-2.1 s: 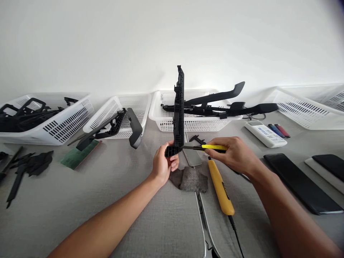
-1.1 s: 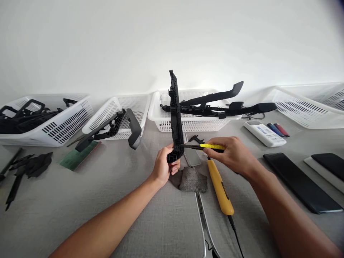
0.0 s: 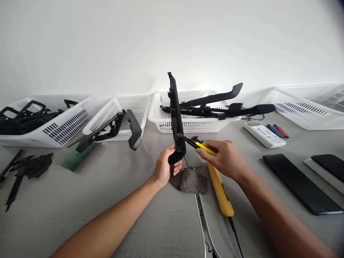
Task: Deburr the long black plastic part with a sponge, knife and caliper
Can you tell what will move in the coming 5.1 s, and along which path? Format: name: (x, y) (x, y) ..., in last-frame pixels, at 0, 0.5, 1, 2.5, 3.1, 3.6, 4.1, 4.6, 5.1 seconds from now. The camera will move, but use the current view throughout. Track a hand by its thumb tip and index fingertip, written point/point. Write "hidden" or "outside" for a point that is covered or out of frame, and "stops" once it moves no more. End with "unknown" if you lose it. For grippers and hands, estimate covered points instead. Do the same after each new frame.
long black plastic part: (176, 120) (176, 120) (176, 119) (173, 121) (177, 128) (180, 129) (180, 128) (181, 128) (183, 128)
yellow and black utility knife: (202, 146) (201, 147) (196, 150) (202, 146) (205, 146) (208, 145) (205, 145) (205, 144) (208, 141)
left hand: (176, 149)/(179, 152) (176, 148)/(180, 150) (177, 147)/(179, 150) (180, 150)/(183, 147) (185, 152)/(187, 147) (187, 154)/(186, 150) (184, 148)/(185, 152) (182, 145)/(186, 150) (182, 145)/(187, 155)
right hand: (197, 150)/(206, 158) (198, 151)/(209, 159) (197, 152)/(205, 160) (200, 150)/(209, 157) (204, 149)/(207, 154) (205, 147)/(208, 152) (205, 147)/(208, 153) (204, 146)/(205, 152) (204, 143)/(204, 148)

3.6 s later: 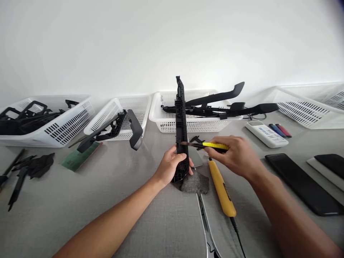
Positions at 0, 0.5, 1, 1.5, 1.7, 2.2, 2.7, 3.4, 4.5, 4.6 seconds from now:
long black plastic part: (181, 128) (182, 127) (182, 127) (185, 128) (183, 129) (184, 138) (183, 140) (183, 142) (178, 156) (179, 156)
yellow and black utility knife: (209, 145) (207, 144) (207, 144) (210, 140) (206, 143) (213, 141) (213, 140) (205, 142) (202, 150) (206, 143)
left hand: (188, 153)/(187, 150) (185, 148)/(187, 152) (183, 144)/(188, 150) (184, 144)/(188, 155) (183, 144)/(188, 156) (187, 151)/(189, 155) (187, 148)/(185, 152) (186, 150)/(185, 154) (179, 147)/(185, 148) (181, 147)/(186, 150)
right hand: (207, 147)/(209, 151) (206, 147)/(209, 153) (206, 145)/(207, 151) (206, 143)/(206, 148) (205, 145)/(206, 150) (210, 143)/(213, 149) (211, 142)/(215, 148) (201, 144)/(206, 151) (199, 151)/(205, 157) (202, 147)/(207, 153)

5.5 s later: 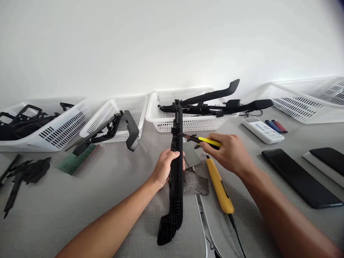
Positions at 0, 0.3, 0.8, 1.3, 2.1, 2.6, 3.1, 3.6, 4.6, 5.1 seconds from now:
long black plastic part: (177, 165) (175, 175) (178, 174) (176, 176) (177, 176) (177, 187) (176, 189) (176, 194) (173, 200) (177, 200)
yellow and black utility knife: (205, 140) (204, 143) (204, 141) (204, 141) (205, 141) (202, 147) (207, 140) (207, 139) (209, 136) (209, 135)
left hand: (180, 151)/(183, 155) (178, 150)/(183, 148) (179, 146)/(182, 159) (179, 146)/(182, 160) (181, 148)/(183, 162) (180, 147)/(185, 156) (182, 150)/(183, 160) (184, 153)/(186, 162) (182, 157)/(189, 149) (185, 157)/(185, 143)
right hand: (202, 144)/(208, 150) (201, 145)/(206, 151) (201, 145)/(205, 151) (202, 144)/(206, 150) (201, 143)/(204, 149) (199, 149)/(205, 155) (202, 143)/(207, 149) (205, 140)/(209, 147) (204, 140)/(207, 146) (206, 139)/(208, 138)

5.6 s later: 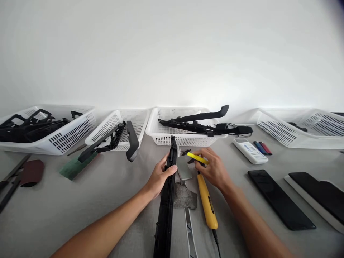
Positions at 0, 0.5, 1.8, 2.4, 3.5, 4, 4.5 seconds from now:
long black plastic part: (167, 206) (164, 202) (168, 185) (168, 182) (169, 176) (170, 174) (172, 163)
left hand: (178, 165)/(176, 151) (175, 165)/(175, 152) (175, 163)/(180, 159) (174, 160)/(179, 159) (172, 159)/(179, 158) (174, 165)/(180, 161) (174, 164)/(179, 161)

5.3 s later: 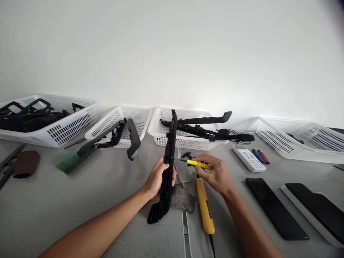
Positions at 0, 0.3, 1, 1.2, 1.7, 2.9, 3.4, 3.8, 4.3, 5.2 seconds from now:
long black plastic part: (169, 161) (169, 162) (172, 156) (171, 156) (173, 150) (172, 147) (174, 148) (172, 147) (171, 138) (166, 136)
left hand: (170, 164)/(171, 166) (169, 164)/(170, 166) (175, 168)/(175, 164) (173, 167)/(175, 163) (170, 161)/(178, 162) (169, 156)/(176, 161) (170, 158)/(176, 165) (170, 158)/(175, 161) (170, 164)/(176, 161) (169, 160)/(175, 163)

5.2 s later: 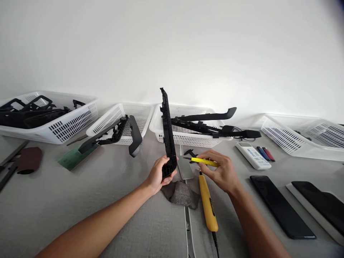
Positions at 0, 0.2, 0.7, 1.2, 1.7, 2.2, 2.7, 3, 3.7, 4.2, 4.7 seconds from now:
long black plastic part: (168, 133) (167, 132) (174, 132) (174, 127) (177, 126) (175, 126) (174, 126) (170, 126) (170, 126) (168, 126) (165, 124)
yellow and black utility knife: (200, 161) (200, 159) (200, 159) (201, 160) (202, 161) (202, 163) (199, 161) (199, 163) (193, 164) stops
left hand: (170, 157)/(177, 160) (170, 157)/(179, 158) (172, 164)/(174, 159) (171, 159)/(171, 157) (171, 156)/(174, 153) (167, 151)/(174, 152) (167, 153)/(173, 155) (167, 157)/(171, 153) (162, 151)/(175, 155) (161, 151)/(175, 154) (163, 153)/(177, 150)
right hand: (199, 162)/(196, 161) (200, 161)/(196, 159) (200, 160)/(197, 159) (200, 161)/(197, 159) (201, 162)/(198, 161) (201, 165)/(200, 165) (197, 163)/(196, 163) (198, 165)/(197, 165) (193, 166)/(191, 165) (195, 166)/(194, 165) (194, 164)/(194, 165)

